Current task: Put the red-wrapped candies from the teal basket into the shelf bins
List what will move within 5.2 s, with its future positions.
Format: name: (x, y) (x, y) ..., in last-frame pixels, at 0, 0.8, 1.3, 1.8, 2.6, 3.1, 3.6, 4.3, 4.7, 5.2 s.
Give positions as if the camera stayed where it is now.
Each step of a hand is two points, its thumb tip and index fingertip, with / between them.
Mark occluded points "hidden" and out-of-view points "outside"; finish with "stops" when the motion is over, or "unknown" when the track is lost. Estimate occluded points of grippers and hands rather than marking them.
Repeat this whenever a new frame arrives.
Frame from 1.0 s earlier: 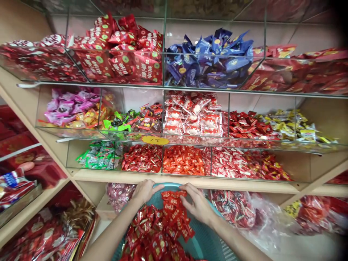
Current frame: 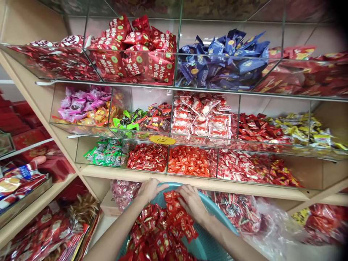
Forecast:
teal plastic basket: (177, 229) (180, 224) (179, 234) (180, 231) (179, 230) (179, 225) (181, 220) (182, 227) (181, 233) (178, 234)
red-wrapped candy: hidden hidden (189, 182) (185, 191) (180, 205) (183, 197) hidden hidden hidden hidden
red-wrapped candy: hidden hidden hidden hidden hidden hidden hidden (194, 171) (185, 188) (176, 195)
right hand: (180, 197)/(174, 194) (185, 161)/(181, 158) (184, 183)/(186, 182) unknown

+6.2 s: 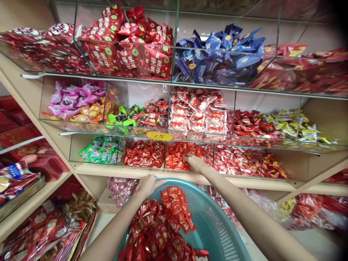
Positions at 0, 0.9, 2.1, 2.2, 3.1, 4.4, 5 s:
teal plastic basket: (181, 226) (175, 232) (175, 236) (175, 236) (181, 228) (181, 230) (179, 228)
red-wrapped candy: (185, 158) (181, 185) (181, 197) (180, 197) hidden hidden hidden
red-wrapped candy: hidden hidden hidden hidden (198, 165) (186, 171) (185, 186)
right hand: (194, 164)/(184, 163) (182, 182)/(184, 184) (179, 194)/(184, 200) (179, 194)/(184, 202) (196, 166)/(198, 171) (190, 170)/(191, 172) (184, 180)/(185, 181)

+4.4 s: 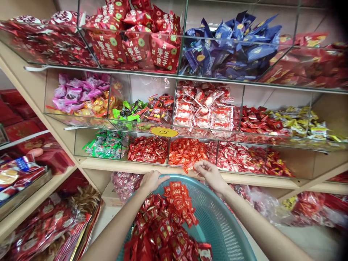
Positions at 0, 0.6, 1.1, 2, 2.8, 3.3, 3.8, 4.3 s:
red-wrapped candy: (189, 167) (189, 181) (189, 190) (191, 196) (188, 199) hidden hidden hidden
red-wrapped candy: hidden hidden hidden hidden hidden (192, 156) (190, 162) (190, 188)
right hand: (193, 165)/(195, 168) (188, 176)/(188, 176) (188, 183)/(187, 184) (191, 202)/(188, 190) (189, 195)/(188, 192) (192, 160)/(190, 159) (196, 161)/(197, 163) (195, 186)/(197, 186)

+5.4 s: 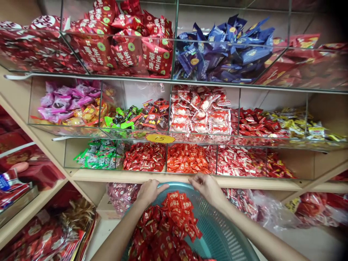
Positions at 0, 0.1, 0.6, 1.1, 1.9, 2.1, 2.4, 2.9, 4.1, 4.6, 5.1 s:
red-wrapped candy: hidden hidden (189, 158) (195, 167) (190, 203) (190, 201) (191, 203) (189, 201) hidden hidden hidden
red-wrapped candy: hidden hidden hidden hidden hidden hidden hidden hidden (173, 161) (183, 166) (183, 180)
right hand: (191, 179)/(195, 186) (191, 166)/(193, 171) (189, 157)/(189, 161) (194, 162)/(195, 166) (192, 201)/(194, 199) (193, 200)/(194, 198) (195, 200)/(195, 200) (192, 201)/(193, 199) (173, 159)/(172, 161) (181, 160)/(183, 162) (188, 183)/(189, 182)

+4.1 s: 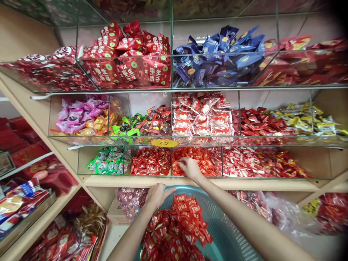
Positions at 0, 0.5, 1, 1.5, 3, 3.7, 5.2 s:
teal plastic basket: (194, 231) (195, 230) (193, 236) (192, 239) (192, 244) (192, 245) (192, 227)
red-wrapped candy: (179, 164) (188, 169) (189, 183) (187, 188) (193, 190) (188, 198) hidden
right hand: (179, 163)/(178, 164) (187, 163)/(188, 165) (195, 186)/(195, 185) (193, 192)/(194, 193) (196, 190)/(193, 184) (188, 206)/(186, 195) (186, 166)/(188, 163)

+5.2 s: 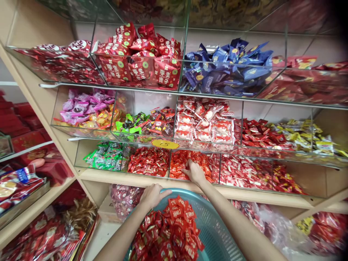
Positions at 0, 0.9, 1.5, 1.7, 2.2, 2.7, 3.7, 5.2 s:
teal plastic basket: (184, 232) (183, 233) (184, 245) (184, 245) (183, 242) (186, 228) (185, 228) (185, 246)
red-wrapped candy: (186, 166) (195, 168) (189, 195) (191, 203) hidden hidden hidden hidden
red-wrapped candy: hidden hidden hidden hidden hidden hidden (192, 170) (198, 225)
right hand: (184, 169)/(186, 167) (192, 165)/(191, 167) (194, 188)/(195, 193) (191, 193)/(192, 198) (184, 193)/(181, 195) (188, 175)/(185, 174) (189, 173)/(188, 167) (201, 224)/(195, 217)

